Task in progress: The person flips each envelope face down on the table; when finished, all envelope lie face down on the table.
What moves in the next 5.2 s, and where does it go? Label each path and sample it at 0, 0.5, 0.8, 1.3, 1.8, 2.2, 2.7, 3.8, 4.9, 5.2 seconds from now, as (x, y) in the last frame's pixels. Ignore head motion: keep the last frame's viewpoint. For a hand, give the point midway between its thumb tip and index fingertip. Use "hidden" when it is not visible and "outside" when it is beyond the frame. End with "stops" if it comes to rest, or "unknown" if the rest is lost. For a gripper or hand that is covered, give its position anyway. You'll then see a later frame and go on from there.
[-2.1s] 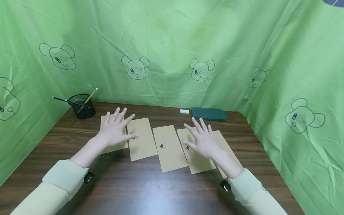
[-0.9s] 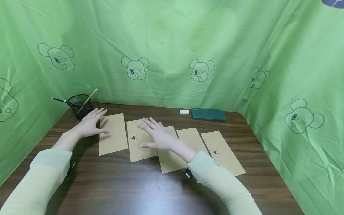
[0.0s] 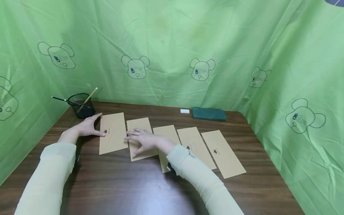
left hand: (100, 124) (102, 124) (102, 124) (101, 123) (100, 121) (97, 119) (96, 115) (103, 106) (114, 119) (114, 122)

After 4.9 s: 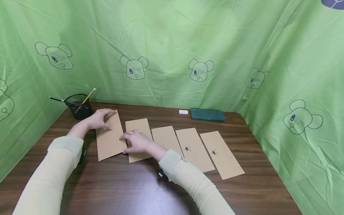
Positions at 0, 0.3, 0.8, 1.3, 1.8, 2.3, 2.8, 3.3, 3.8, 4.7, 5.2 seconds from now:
brown paper envelope: (140, 139) (140, 139) (140, 139) (140, 139) (140, 139) (140, 139) (140, 139) (139, 140) (139, 139) (139, 132) (140, 131)
left hand: (112, 120) (113, 123) (113, 124) (115, 122) (124, 122) (127, 127) (126, 127) (124, 125) (124, 120) (127, 111) (129, 111)
right hand: (119, 147) (120, 148) (120, 149) (123, 148) (138, 148) (147, 149) (148, 150) (148, 150) (145, 150) (143, 143) (147, 143)

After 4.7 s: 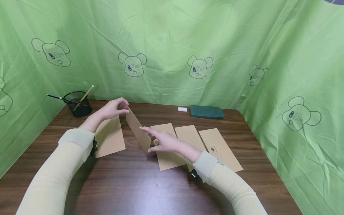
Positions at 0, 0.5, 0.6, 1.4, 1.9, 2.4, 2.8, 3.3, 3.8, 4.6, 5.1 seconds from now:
brown paper envelope: (138, 130) (139, 129) (140, 130) (137, 134) (138, 136) stops
left hand: (126, 109) (128, 108) (129, 109) (134, 116) (134, 120) (134, 122) (139, 120) (150, 124) (155, 132) stops
right hand: (142, 140) (146, 141) (147, 141) (146, 147) (148, 148) (148, 148) (151, 147) (162, 149) (171, 156) (174, 159) (174, 159)

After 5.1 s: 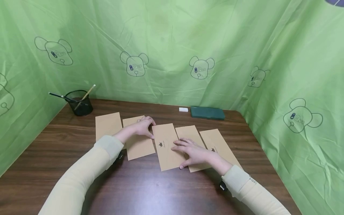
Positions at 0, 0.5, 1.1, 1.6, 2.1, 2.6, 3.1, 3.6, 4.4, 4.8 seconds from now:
brown paper envelope: (168, 146) (169, 145) (168, 143) (167, 140) (167, 137) (167, 135) (168, 137) (168, 140) (168, 143) (168, 144)
left hand: (153, 132) (153, 127) (154, 124) (153, 119) (155, 114) (156, 112) (160, 116) (162, 125) (163, 132) (163, 131)
right hand: (175, 159) (175, 159) (173, 157) (172, 151) (173, 148) (177, 145) (177, 148) (176, 153) stops

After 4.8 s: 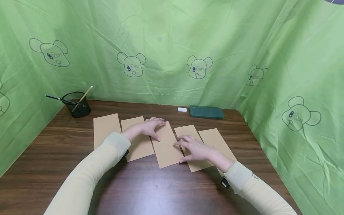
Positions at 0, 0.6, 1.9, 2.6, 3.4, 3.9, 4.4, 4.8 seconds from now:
brown paper envelope: (193, 148) (193, 148) (193, 148) (193, 147) (195, 147) (194, 142) (196, 142) (199, 141)
left hand: (162, 131) (173, 130) (175, 134) (176, 133) (178, 129) (179, 126) (182, 121) (184, 119)
right hand: (176, 154) (191, 154) (207, 159) (207, 159) (200, 154) (198, 147) (199, 143) (201, 139)

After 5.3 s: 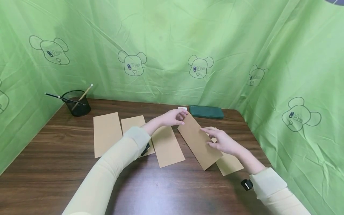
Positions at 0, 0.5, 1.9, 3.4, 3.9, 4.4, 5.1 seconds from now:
brown paper envelope: (199, 141) (198, 143) (196, 150) stops
left hand: (186, 119) (182, 130) (181, 137) (201, 138) stops
right hand: (204, 137) (205, 139) (201, 150) (227, 155) (229, 158) stops

